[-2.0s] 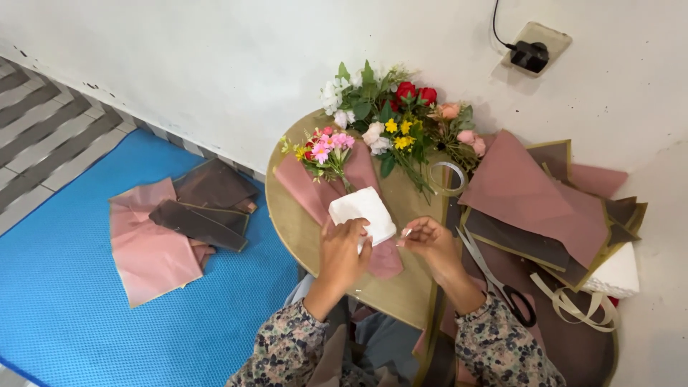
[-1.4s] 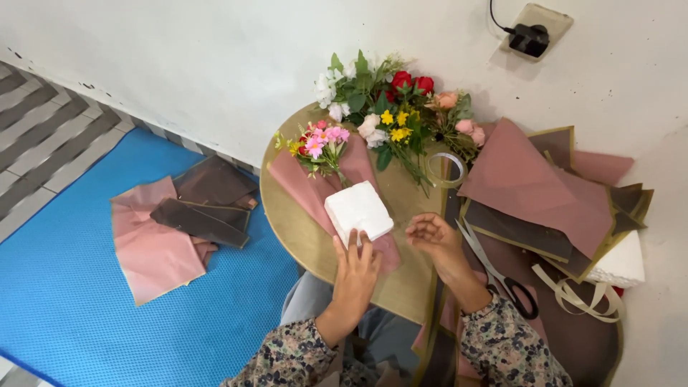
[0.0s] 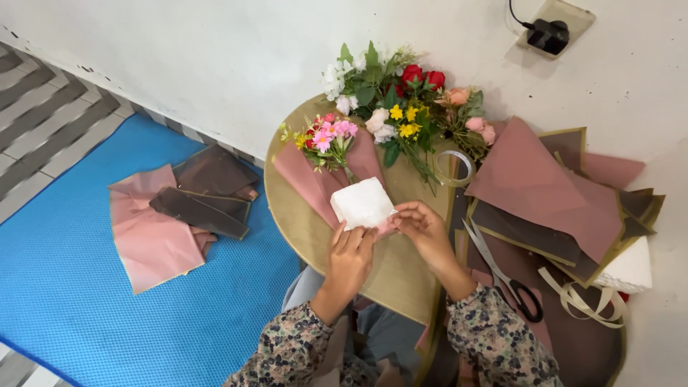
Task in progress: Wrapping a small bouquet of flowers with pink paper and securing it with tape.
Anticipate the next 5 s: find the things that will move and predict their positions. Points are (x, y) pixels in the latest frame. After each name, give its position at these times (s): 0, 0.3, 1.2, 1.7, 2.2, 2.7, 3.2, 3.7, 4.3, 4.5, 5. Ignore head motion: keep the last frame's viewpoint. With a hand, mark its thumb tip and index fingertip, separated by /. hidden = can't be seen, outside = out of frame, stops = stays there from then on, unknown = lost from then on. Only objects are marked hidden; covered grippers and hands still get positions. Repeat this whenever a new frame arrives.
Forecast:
right hand: (397, 221)/(396, 207) (390, 221)/(389, 204) (385, 231)/(382, 212) (385, 222)/(380, 208) (386, 222)/(381, 207) (378, 218)/(387, 179) (366, 212)/(384, 177) (373, 226)/(396, 179) (376, 225)/(397, 177) (374, 223)/(393, 169) (367, 207)/(393, 154)

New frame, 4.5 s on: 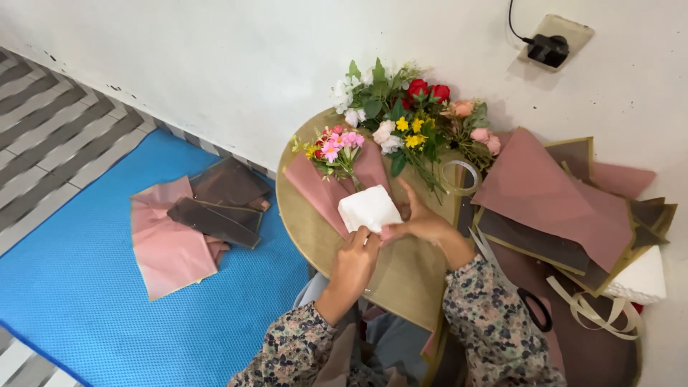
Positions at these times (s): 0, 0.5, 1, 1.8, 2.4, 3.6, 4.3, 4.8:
left hand: (376, 243)/(374, 242) (377, 243)/(375, 242) (377, 242)/(375, 243) (378, 242)/(376, 244) (377, 241)/(375, 243) (377, 242)/(375, 244) (383, 241)/(380, 242) (376, 223)/(376, 209)
right hand: (380, 228)/(398, 177) (373, 214)/(398, 163) (377, 224)/(402, 168) (376, 221)/(396, 158) (368, 211)/(390, 153) (369, 221)/(389, 156) (381, 205)/(407, 177) (406, 185)/(416, 162)

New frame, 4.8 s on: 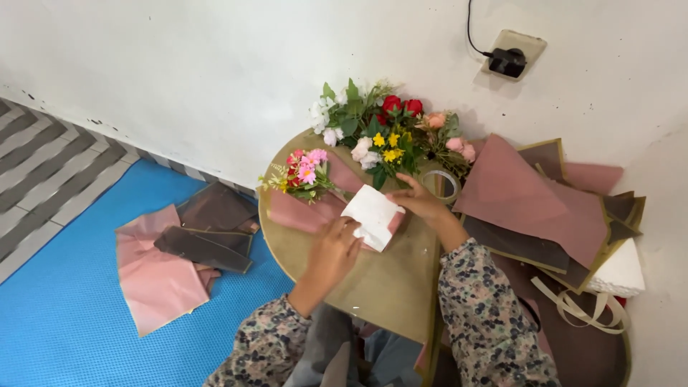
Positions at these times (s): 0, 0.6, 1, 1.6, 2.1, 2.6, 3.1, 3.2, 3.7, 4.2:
small flower bouquet with white foam base: (338, 195) (338, 191) (341, 188) (343, 168) stops
pink wrapping paper: (312, 212) (309, 210) (305, 206) (317, 193) stops
roll of clear tape: (440, 187) (440, 187) (438, 187) (456, 180) (457, 131) (471, 139) (470, 110) (470, 107) (468, 116) (459, 137)
left hand: (360, 238)/(359, 225) (365, 242)/(370, 218) (363, 228)/(366, 207) (328, 228)/(328, 219) (342, 206)/(338, 195) (453, 150)/(469, 132) (468, 149)/(466, 128) (466, 147)/(465, 130) (470, 154)/(472, 138) (471, 161)/(470, 133)
right hand: (387, 198)/(396, 176) (387, 219)/(404, 189) (454, 206)/(445, 195) (467, 200)/(464, 195) (464, 163)/(474, 151) (473, 158)/(479, 150) (482, 141)/(499, 119) (484, 140)/(493, 121) (499, 137)/(495, 136) (489, 153)/(484, 159)

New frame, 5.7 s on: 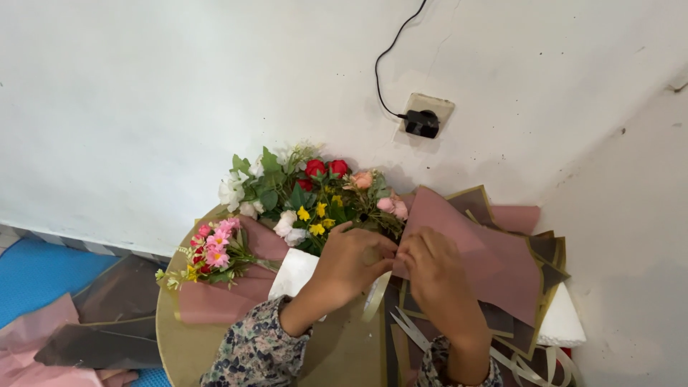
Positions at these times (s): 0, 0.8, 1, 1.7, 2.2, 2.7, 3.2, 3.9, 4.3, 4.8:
roll of clear tape: (376, 295) (357, 319) (359, 319) (359, 313) (356, 312) (356, 309) (354, 315) (357, 316) (360, 313) (363, 313)
black-handled scissors: (417, 338) (417, 338) (443, 369) outside (440, 360) (427, 345) (424, 341) (425, 340) (426, 340) (447, 332)
left hand: (400, 262)/(399, 258) (376, 293)/(374, 305) (376, 293)/(385, 296) (386, 288)/(386, 290) (392, 286)/(388, 291) (393, 288)/(389, 292) (396, 288)/(362, 290) (382, 290)/(382, 299) (390, 289)/(395, 237) (379, 302)/(385, 222)
right hand: (402, 254)/(404, 263) (463, 361)/(469, 364) outside/(474, 373) outside (445, 382)/(478, 378) (433, 372)/(465, 363) (424, 370)/(458, 359) (426, 371)/(465, 361) (427, 369)/(465, 367) (437, 354)/(473, 369)

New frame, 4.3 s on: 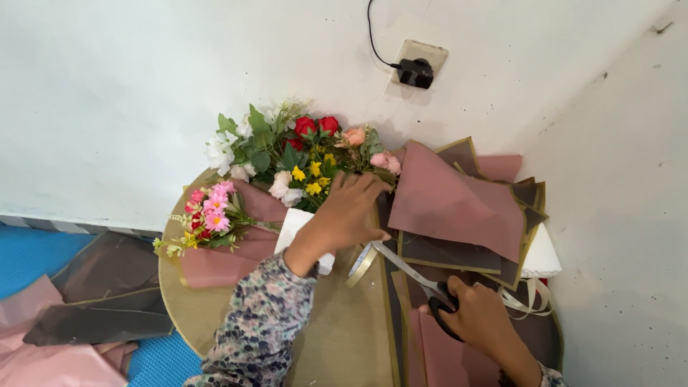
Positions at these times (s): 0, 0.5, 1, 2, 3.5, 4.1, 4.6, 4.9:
black-handled scissors: (424, 283) (441, 275) (425, 291) stops
left hand: (389, 239)/(391, 189) (375, 254)/(378, 176) (366, 257)/(385, 196) (361, 246)/(380, 209) (370, 242)/(382, 244) (372, 253)/(375, 249) (372, 248)/(376, 248) (374, 253)/(378, 254)
right hand: (424, 308)/(457, 303) (432, 295)/(464, 304) (443, 273)/(438, 267) (404, 213)/(409, 213) (335, 386)/(338, 386) (371, 313)/(376, 304) (386, 265)/(381, 236) (408, 268)/(388, 246)

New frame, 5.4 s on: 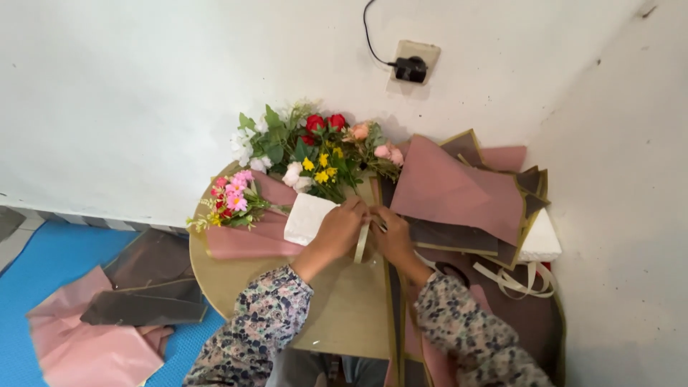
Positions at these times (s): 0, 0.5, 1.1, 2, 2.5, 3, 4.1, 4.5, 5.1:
roll of clear tape: (362, 241) (354, 252) (359, 252) (361, 251) (359, 252) (356, 256) (355, 260) (359, 253) (359, 253)
black-handled scissors: (430, 264) (430, 264) (430, 264) (453, 275) (428, 258) (410, 251) (411, 257) (421, 266) (402, 256)
left hand: (362, 222)/(364, 219) (364, 227)/(362, 230) (370, 221)/(373, 219) (375, 223)/(379, 219) (370, 223)/(374, 218) (369, 226)/(374, 227) (372, 253)/(353, 180) (375, 251)/(364, 176) (373, 255)/(364, 180)
right hand: (371, 222)/(369, 209) (362, 227)/(361, 217) (434, 253)/(438, 246) (460, 306)/(466, 297) (437, 282)/(450, 267) (426, 277)/(433, 252) (427, 280)/(435, 256) (428, 289)/(446, 280) (372, 201)/(374, 197)

